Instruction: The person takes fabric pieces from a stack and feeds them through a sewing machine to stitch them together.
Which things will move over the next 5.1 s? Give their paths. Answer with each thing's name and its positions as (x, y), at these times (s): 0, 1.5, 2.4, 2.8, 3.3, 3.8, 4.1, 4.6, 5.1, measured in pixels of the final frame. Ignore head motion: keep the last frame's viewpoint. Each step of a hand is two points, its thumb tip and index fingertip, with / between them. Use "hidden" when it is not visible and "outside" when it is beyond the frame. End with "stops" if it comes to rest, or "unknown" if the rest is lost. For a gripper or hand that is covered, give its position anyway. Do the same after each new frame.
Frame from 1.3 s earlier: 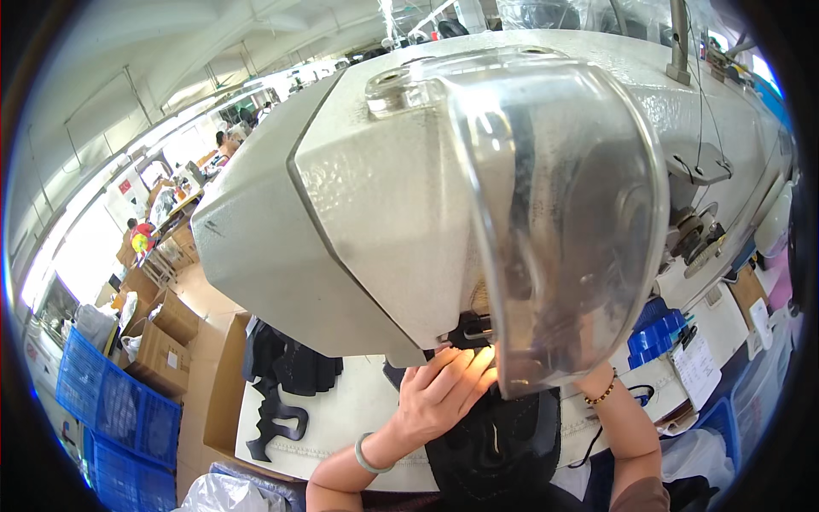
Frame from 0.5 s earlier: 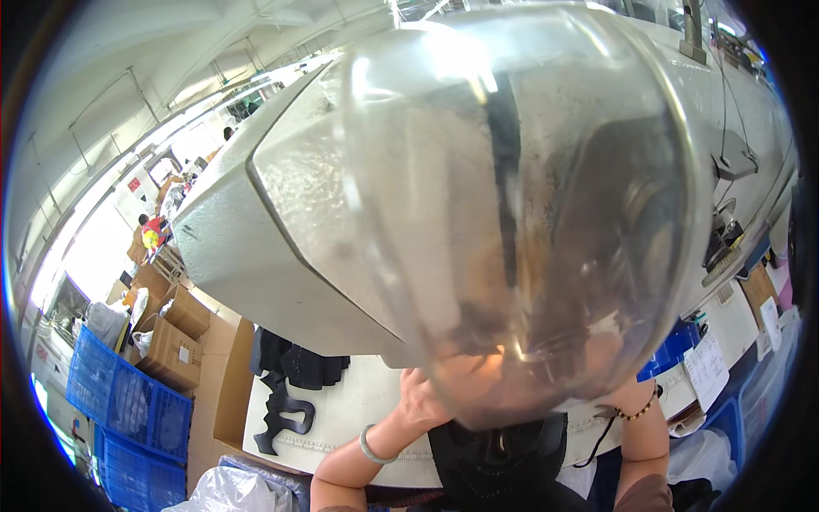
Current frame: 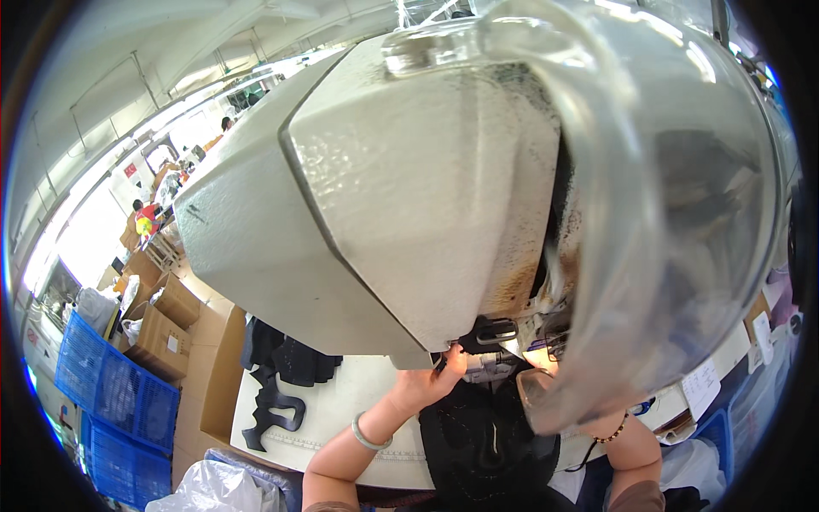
black fabric shoe upper: (468, 344) (245, 262) (205, 288) (213, 255) (269, 320) (275, 352) stops
black fabric shoe upper: hidden (488, 425) (481, 422) (484, 419) (456, 425) (499, 419) (517, 411) (525, 411) (528, 420)
left hand: (460, 349)/(455, 340) (251, 250)/(256, 259) (182, 284)/(189, 288) (228, 287)/(236, 290) (294, 321)/(273, 312) (455, 408)/(478, 395) (467, 394)/(501, 382) (472, 395)/(501, 377) (469, 392)/(500, 373)
right hand: (535, 399)/(539, 390) (536, 375)/(543, 368) (471, 438)/(487, 422) (474, 429)/(493, 423) (455, 405)/(487, 407) (526, 362)/(514, 370) (546, 351)/(540, 364) (544, 353)/(523, 347) (563, 356)/(565, 354)

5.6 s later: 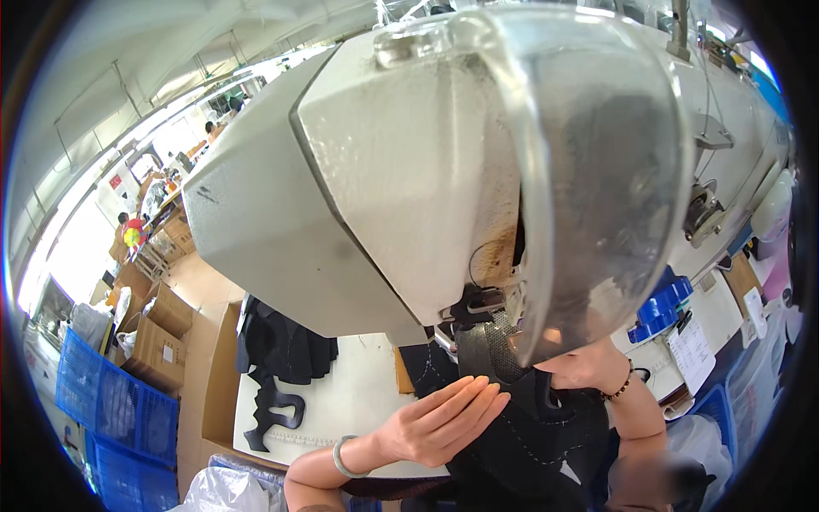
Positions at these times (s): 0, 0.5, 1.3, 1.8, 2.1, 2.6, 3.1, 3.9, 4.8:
black fabric shoe upper: (527, 403) (523, 405) (505, 388) (500, 409) (506, 413) (494, 380) (489, 382) (483, 371) (507, 352)
left hand: (483, 404)/(498, 396) (474, 379)/(489, 373) (441, 375)/(472, 354) (478, 385)/(472, 358) (482, 383)/(474, 363) (446, 352)/(456, 339) (442, 342)/(444, 341) (472, 405)/(464, 365) (469, 367)/(488, 345)
right hand: (542, 368)/(521, 361) (532, 355)/(520, 338) (534, 342)/(530, 318) (535, 346)/(533, 343) (539, 352)/(534, 343) (530, 367)/(521, 352) (535, 354)/(525, 345) (497, 396)/(505, 358) (537, 333)/(531, 318)

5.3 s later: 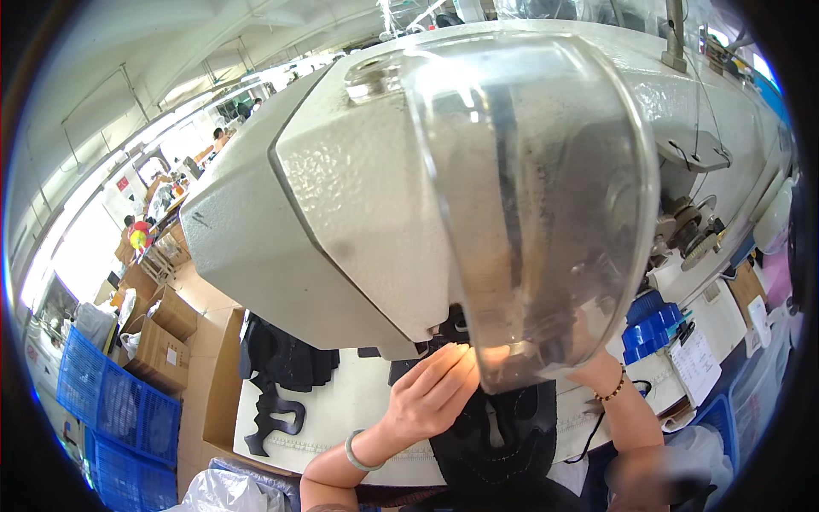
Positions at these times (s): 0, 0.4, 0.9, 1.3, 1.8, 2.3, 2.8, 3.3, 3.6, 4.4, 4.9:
black fabric shoe upper: (505, 365) (502, 364) (517, 381) (514, 394) (497, 406) (494, 407) (498, 397) (536, 401) (501, 426) (479, 434) (491, 402)
black curved overlay piece: (273, 415) (273, 415) (273, 415) (273, 415) (273, 415) (273, 415) (273, 415) (273, 415) (273, 415) (248, 413) (505, 484)
left hand: (465, 373)/(473, 368) (465, 370)/(469, 358) (468, 369)/(474, 364) (458, 363)/(468, 362) (447, 370)/(462, 368) (444, 364)/(446, 345) (438, 364)/(442, 335) (460, 388)/(472, 368) (293, 369)/(289, 373) (246, 386)/(249, 387) (475, 427)/(453, 437)
right hand: (535, 360)/(534, 342) (540, 369)/(528, 347) (553, 348)/(563, 331) (530, 363)/(520, 341) (499, 398)/(497, 377) (506, 397)/(501, 372) (551, 290)/(569, 276) (637, 387)/(630, 363) (520, 508)/(520, 465) (495, 417)/(493, 392) (518, 386)/(515, 366)

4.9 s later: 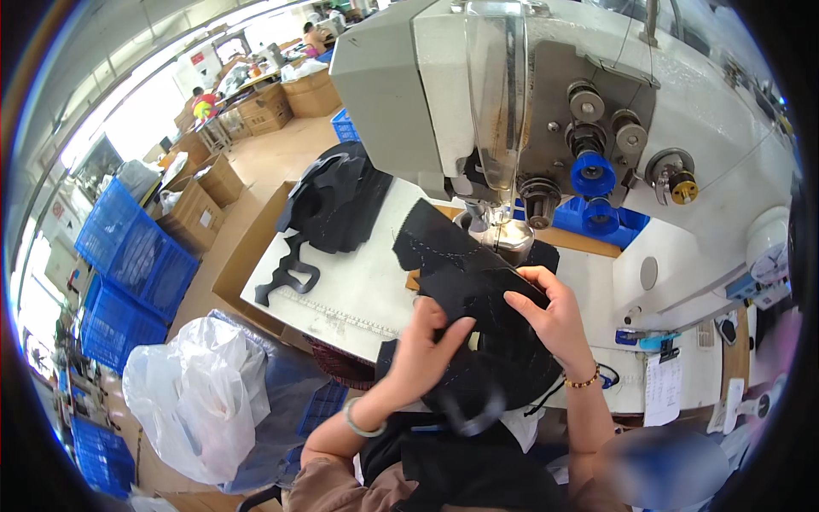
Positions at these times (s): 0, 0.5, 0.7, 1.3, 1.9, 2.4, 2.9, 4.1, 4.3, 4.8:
black fabric shoe upper: (484, 301) (468, 286) (469, 287) (492, 288) (494, 296) (502, 289) (501, 280) (497, 300) (498, 294) (495, 305)
black curved overlay piece: (463, 384) (457, 338) (457, 327) (482, 272) (491, 286) (496, 283) (497, 277) (506, 276) (507, 269) (506, 278)
left hand: (462, 317)/(441, 319) (463, 296)/(450, 298) (460, 287)/(444, 292) (465, 260)/(465, 237) (461, 259)/(456, 247) (464, 258)/(458, 246) (476, 260)/(478, 237) (487, 263)/(487, 245) (488, 258)/(486, 242) (483, 267)/(487, 253)
right hand: (511, 296)/(515, 280) (491, 279)/(499, 268) (490, 274)/(497, 265) (537, 288)/(556, 287) (507, 317)/(519, 317) (511, 312)/(527, 308) (511, 310)/(514, 295) (525, 286)/(538, 278) (529, 276)/(544, 266) (539, 291)/(538, 272)

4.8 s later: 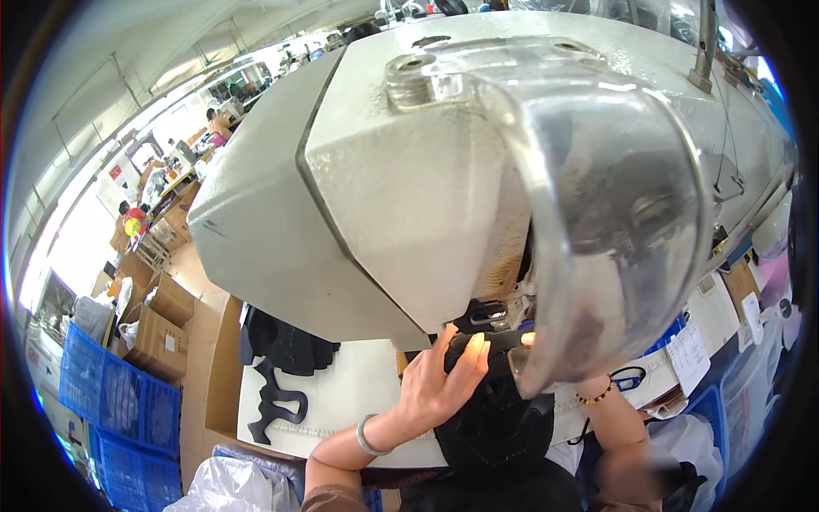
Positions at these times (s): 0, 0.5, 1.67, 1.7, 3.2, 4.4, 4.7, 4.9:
black fabric shoe upper: (502, 378) (500, 386) (515, 381) (517, 381) (514, 385) (496, 393) (497, 401) (489, 402)
black curved overlay piece: (503, 348) (495, 356) (492, 360) (494, 361) (501, 366) (480, 389) (489, 381) (481, 376)
left hand: (477, 352)/(476, 339) (444, 338)/(447, 325) (523, 395)/(521, 382) (527, 397)/(525, 385) (457, 353)/(450, 385) (445, 328)/(433, 332) (482, 379)/(477, 352) (471, 385)/(472, 347)
right hand: (539, 339)/(528, 318) (525, 355)/(524, 337) (549, 374)/(558, 363) (549, 375)/(558, 364) (548, 382)/(543, 361) (521, 370)/(520, 339) (500, 378)/(505, 347) (490, 371)/(489, 360)

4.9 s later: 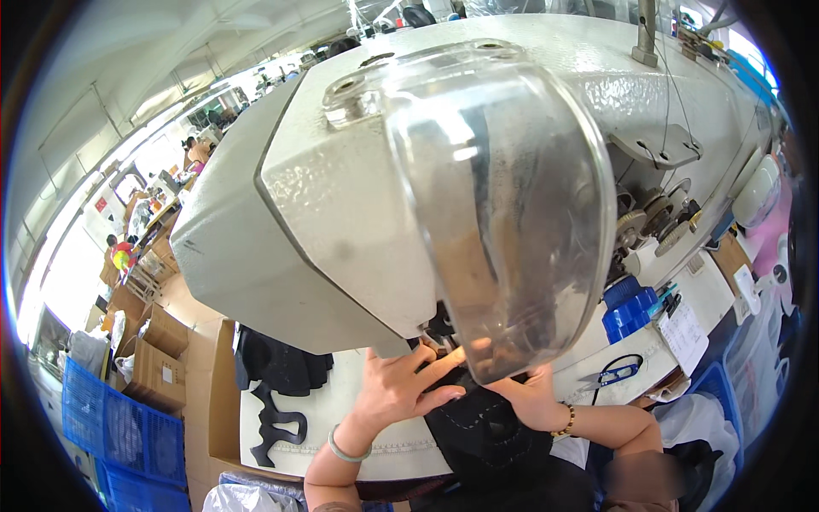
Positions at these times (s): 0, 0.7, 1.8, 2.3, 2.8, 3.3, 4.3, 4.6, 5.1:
black fabric shoe upper: (484, 407) (470, 378) (474, 371) (475, 367) (472, 374) (467, 369) (466, 380) (471, 385) (497, 384)
black curved overlay piece: (473, 381) (476, 351) (474, 377) (471, 365) (459, 389) (459, 386) (457, 389) (472, 379) (507, 377)
left hand: (464, 392)/(462, 354) (442, 368)/(449, 341) (456, 358)/(456, 341) (437, 369)/(453, 349) (438, 379)/(453, 346) (448, 365)/(458, 343) (428, 378)/(450, 339) (448, 376)/(455, 337) (472, 364)/(464, 335)
right hand: (482, 376)/(480, 365) (463, 357)/(462, 352) (482, 362)/(488, 376) (516, 323)/(515, 331) (459, 398)/(454, 406) (476, 375)/(476, 388) (459, 392)/(464, 421) (477, 369)/(471, 384) (503, 347)/(492, 336)

